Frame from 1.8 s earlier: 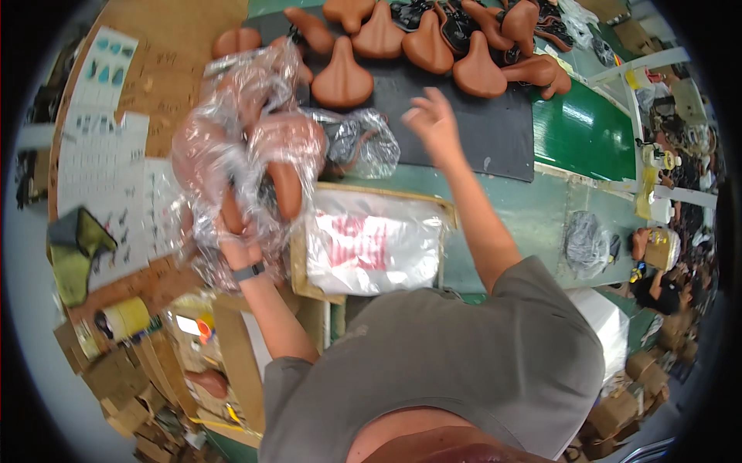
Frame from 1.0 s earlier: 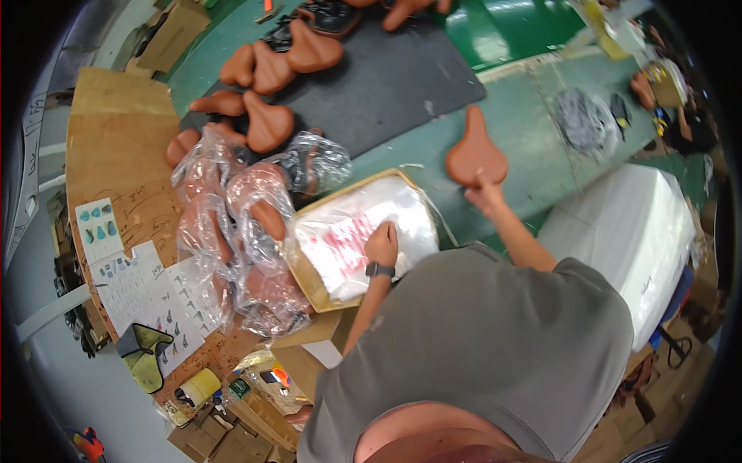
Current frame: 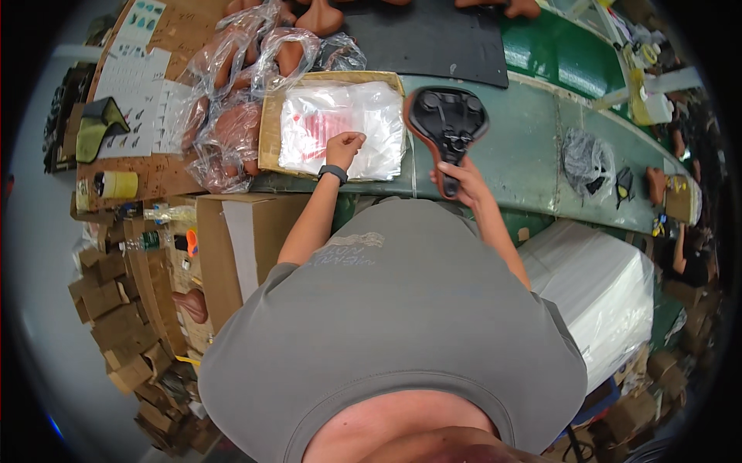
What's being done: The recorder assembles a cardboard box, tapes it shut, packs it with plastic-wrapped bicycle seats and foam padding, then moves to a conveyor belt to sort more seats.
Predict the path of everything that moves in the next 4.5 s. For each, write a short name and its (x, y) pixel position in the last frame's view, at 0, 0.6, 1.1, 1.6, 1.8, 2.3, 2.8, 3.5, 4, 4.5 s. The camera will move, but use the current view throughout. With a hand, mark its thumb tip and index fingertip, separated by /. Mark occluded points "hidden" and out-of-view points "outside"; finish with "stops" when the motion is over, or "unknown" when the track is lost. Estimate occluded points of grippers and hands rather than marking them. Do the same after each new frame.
brown bicycle saddle: (446, 127) (365, 92) (326, 64) (190, 100) (192, 110) stops
brown bicycle saddle: (319, 17) (319, 17) (319, 17) (316, 20) (322, 15) (465, 101) (439, 148) (352, 115) (361, 125) (293, 26)
clear plastic bag: (342, 125) (318, 142) (318, 63) (192, 102) (191, 112) stops
clear plastic bag: hidden hidden hidden hidden hidden hidden (343, 132) (310, 136) (308, 111) (298, 33)
left hand: (362, 135)/(363, 136) (260, 153)/(263, 150) (276, 106)/(280, 103) (198, 96)/(201, 100) (229, 107)/(213, 112) (362, 126)/(361, 120) (377, 130)/(379, 135) (354, 146)/(359, 146) (317, 114)/(321, 120) (282, 67)/(289, 69)
right hand: (442, 165)/(441, 149) (369, 122)/(359, 121) (313, 89)/(327, 60) (327, 16)/(347, 12) (331, 12)/(350, 3) (466, 113)/(471, 124) (455, 189)/(468, 155) (369, 145)/(366, 137) (378, 164)/(389, 121) (359, 88)/(350, 58)

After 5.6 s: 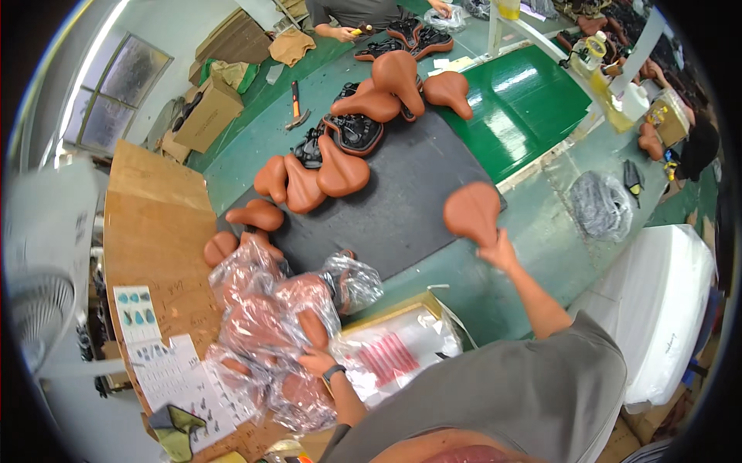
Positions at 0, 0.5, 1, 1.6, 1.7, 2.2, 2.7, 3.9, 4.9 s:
brown bicycle saddle: (473, 213) (504, 317) (490, 337) (390, 362) (393, 359) (382, 369) (263, 382) (270, 378) (270, 378)
brown bicycle saddle: (448, 91) (448, 91) (448, 91) (448, 91) (448, 91) (448, 91) (448, 91) (495, 163) (507, 339)
clear plastic bag: hidden hidden (392, 348) (365, 396) (361, 397) (363, 395) (266, 379) (273, 379) (273, 379)
left hand: (305, 348)/(304, 357) (443, 327)/(433, 326) (418, 327)/(424, 327) (363, 389)/(370, 386) (332, 398)/(337, 398) (381, 430)/(384, 425) (290, 379)/(284, 386) (314, 373)/(306, 380) (429, 327)/(428, 324)
right hand: (475, 250)/(493, 225) (514, 336)/(518, 324) (489, 344)/(488, 342) (416, 370)/(412, 363) (420, 375)/(412, 366) (402, 380)/(403, 359) (414, 353)/(406, 328) (492, 192)/(505, 166) (511, 349)/(502, 352)

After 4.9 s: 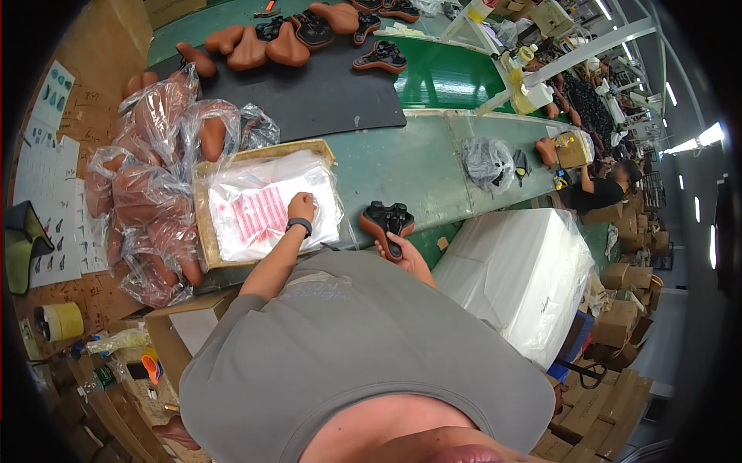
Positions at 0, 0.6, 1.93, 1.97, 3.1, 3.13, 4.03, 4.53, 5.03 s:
brown bicycle saddle: (386, 226) (311, 189) (245, 193) (242, 201) (404, 203) stops
brown bicycle saddle: hidden hidden (332, 99) (332, 99) (367, 94) (368, 95) (361, 169) (373, 169) (374, 213)
left hand: (312, 196)/(311, 196) (296, 212)/(294, 211) (207, 219)/(212, 218) (211, 213)/(217, 212) (298, 200)/(300, 186) (305, 207)/(307, 192) (299, 234)/(299, 215) (289, 210)/(287, 209) (279, 204)/(274, 201)
right hand: (391, 232)/(380, 237) (337, 216)/(329, 195) (305, 231)/(292, 203) (305, 230)/(291, 195) (375, 93)/(379, 103) (374, 94)/(377, 104) (385, 179)/(372, 147) (396, 178)/(382, 182) (384, 234)/(368, 233)

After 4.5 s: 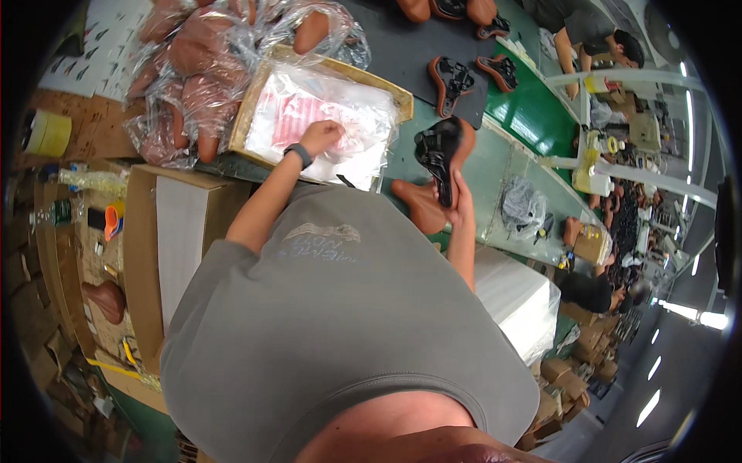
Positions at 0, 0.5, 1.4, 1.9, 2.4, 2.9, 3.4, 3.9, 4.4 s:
brown bicycle saddle: (444, 150) (423, 190) (392, 118) (409, 102) (390, 78) (215, 37) (214, 43) stops
clear plastic bag: (322, 125) (326, 124) (312, 120) (312, 118) (390, 85) (215, 42) stops
left hand: (338, 138)/(336, 136) (333, 127)/(330, 121) (352, 142)/(352, 141) (245, 100)/(258, 98) (355, 124)/(350, 107) (285, 41)/(269, 27) (333, 128)/(336, 126) (303, 88)/(299, 79) (329, 132)/(323, 131)
right hand: (456, 172)/(440, 167) (419, 214)/(403, 203) (394, 175)/(384, 152) (388, 168)/(379, 138) (369, 139)/(379, 106) (415, 205)/(421, 176) (439, 201)/(457, 199) (414, 222)/(408, 230) (419, 214)/(413, 212)

